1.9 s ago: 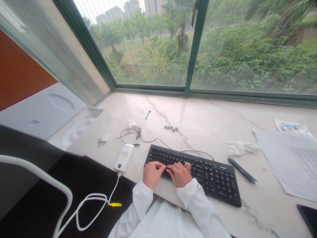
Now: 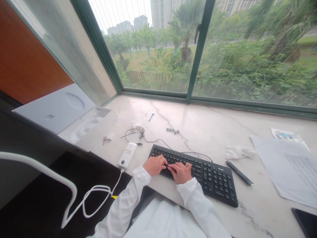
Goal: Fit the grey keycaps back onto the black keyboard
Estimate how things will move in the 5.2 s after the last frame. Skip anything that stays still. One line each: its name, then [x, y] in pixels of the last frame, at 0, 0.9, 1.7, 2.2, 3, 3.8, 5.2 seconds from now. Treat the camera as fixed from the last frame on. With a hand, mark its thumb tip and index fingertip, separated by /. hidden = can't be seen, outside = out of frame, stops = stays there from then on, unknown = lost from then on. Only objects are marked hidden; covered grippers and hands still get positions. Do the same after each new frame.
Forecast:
left hand: [165, 168]/[166, 165] [165, 167]/[165, 164] [166, 167]/[165, 165] [166, 167]/[166, 164] [165, 165]/[163, 163] [165, 165]/[162, 163] [167, 130]/[166, 129]
right hand: [171, 165]/[170, 167] [173, 165]/[172, 167] [170, 166]/[170, 168] [169, 167]/[170, 169] [169, 166]/[172, 166] [172, 166]/[173, 167] [188, 164]/[184, 169]

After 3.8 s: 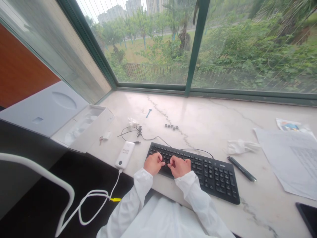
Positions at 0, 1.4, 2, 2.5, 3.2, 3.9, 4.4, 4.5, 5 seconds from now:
grey keycap: [166, 126] [162, 124] [164, 161] [167, 165] stops
left hand: [163, 163]/[160, 162] [165, 127]/[163, 125] [165, 164]/[166, 160] [166, 168]/[168, 163] stops
right hand: [171, 164]/[172, 165] [187, 162]/[183, 167] [177, 161]/[174, 170] [174, 166]/[173, 165] [172, 166]/[171, 164] stops

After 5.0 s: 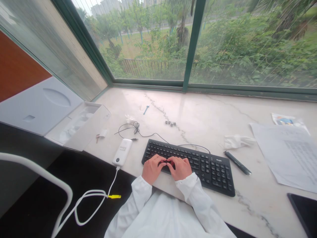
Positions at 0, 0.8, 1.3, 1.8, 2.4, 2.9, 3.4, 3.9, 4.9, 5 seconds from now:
grey keycap: [166, 122] [166, 122] [166, 122] [166, 122] [166, 122] [166, 122] [166, 122] [166, 122] [166, 141] [165, 147]
left hand: [165, 162]/[166, 160] [166, 163]/[165, 160] [166, 162]/[166, 161] [165, 161]/[162, 158] [164, 162]/[163, 159] [164, 162]/[162, 161] [162, 164]/[161, 165] [162, 133]/[162, 129] [166, 142]/[166, 139] [165, 149]/[166, 146]
right hand: [169, 163]/[168, 162] [170, 163]/[168, 162] [169, 161]/[169, 162] [170, 162]/[170, 161] [171, 163]/[171, 164] [172, 163]/[170, 164] [178, 164]/[173, 156] [183, 168]/[176, 164] [181, 166]/[175, 166] [180, 165]/[174, 165]

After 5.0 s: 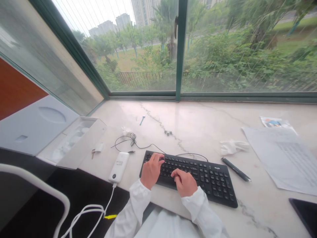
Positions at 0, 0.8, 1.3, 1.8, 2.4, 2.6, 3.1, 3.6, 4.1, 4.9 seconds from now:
grey keycap: [162, 159] [169, 178] [169, 181] [167, 183] [167, 182] [168, 181] [173, 179] [173, 178] [167, 178] [171, 176]
left hand: [162, 161]/[163, 158] [171, 180]/[167, 176] [169, 184]/[169, 179] [167, 187]/[168, 180] [167, 185]/[167, 179] [169, 184]/[168, 179] [171, 181]/[173, 178] [168, 182]/[172, 177] [162, 182]/[166, 179] [167, 177]/[170, 176]
right hand: [179, 177]/[173, 178] [172, 177]/[171, 178] [173, 182]/[170, 180] [172, 187]/[168, 181] [171, 184]/[169, 180] [173, 184]/[170, 178] [178, 181]/[178, 182] [177, 183]/[175, 186] [173, 181]/[170, 186] [175, 178]/[176, 183]

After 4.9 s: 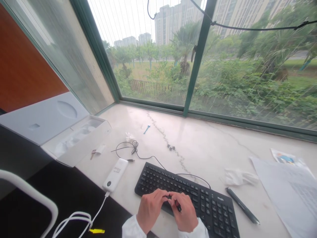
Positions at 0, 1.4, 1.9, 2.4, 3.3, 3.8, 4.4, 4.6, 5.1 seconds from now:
left hand: [165, 197]/[168, 196] [165, 196]/[166, 191] [168, 196]/[170, 193] [166, 195]/[167, 194] [164, 195]/[166, 192] [164, 195]/[166, 193] [164, 195]/[166, 194] [164, 196]/[166, 194] [164, 196]/[162, 190]
right hand: [173, 200]/[173, 205] [173, 192]/[174, 197] [173, 192]/[176, 195] [171, 197]/[169, 197] [177, 196]/[173, 196] [178, 197]/[174, 197] [171, 195]/[172, 195] stops

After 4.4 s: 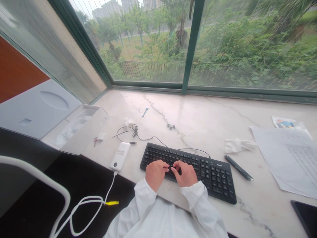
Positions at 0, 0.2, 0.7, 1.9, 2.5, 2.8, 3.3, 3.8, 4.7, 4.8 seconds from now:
grey keycap: [168, 126] [168, 126] [168, 126] [168, 126] [167, 124] [166, 123] [172, 164] [174, 168] stops
left hand: [167, 169]/[169, 167] [167, 169]/[169, 167] [167, 169]/[164, 165] [162, 163]/[162, 163] [167, 128]/[168, 122] [167, 124]/[167, 123] [172, 168]/[172, 164] [173, 170]/[173, 166] stops
right hand: [174, 168]/[174, 167] [172, 168]/[173, 169] [172, 168]/[173, 168] [183, 166]/[184, 167] [193, 175]/[189, 168] [196, 177]/[193, 171] [184, 172]/[179, 170] [179, 172]/[177, 171] [176, 170]/[175, 169] [176, 170]/[175, 169]

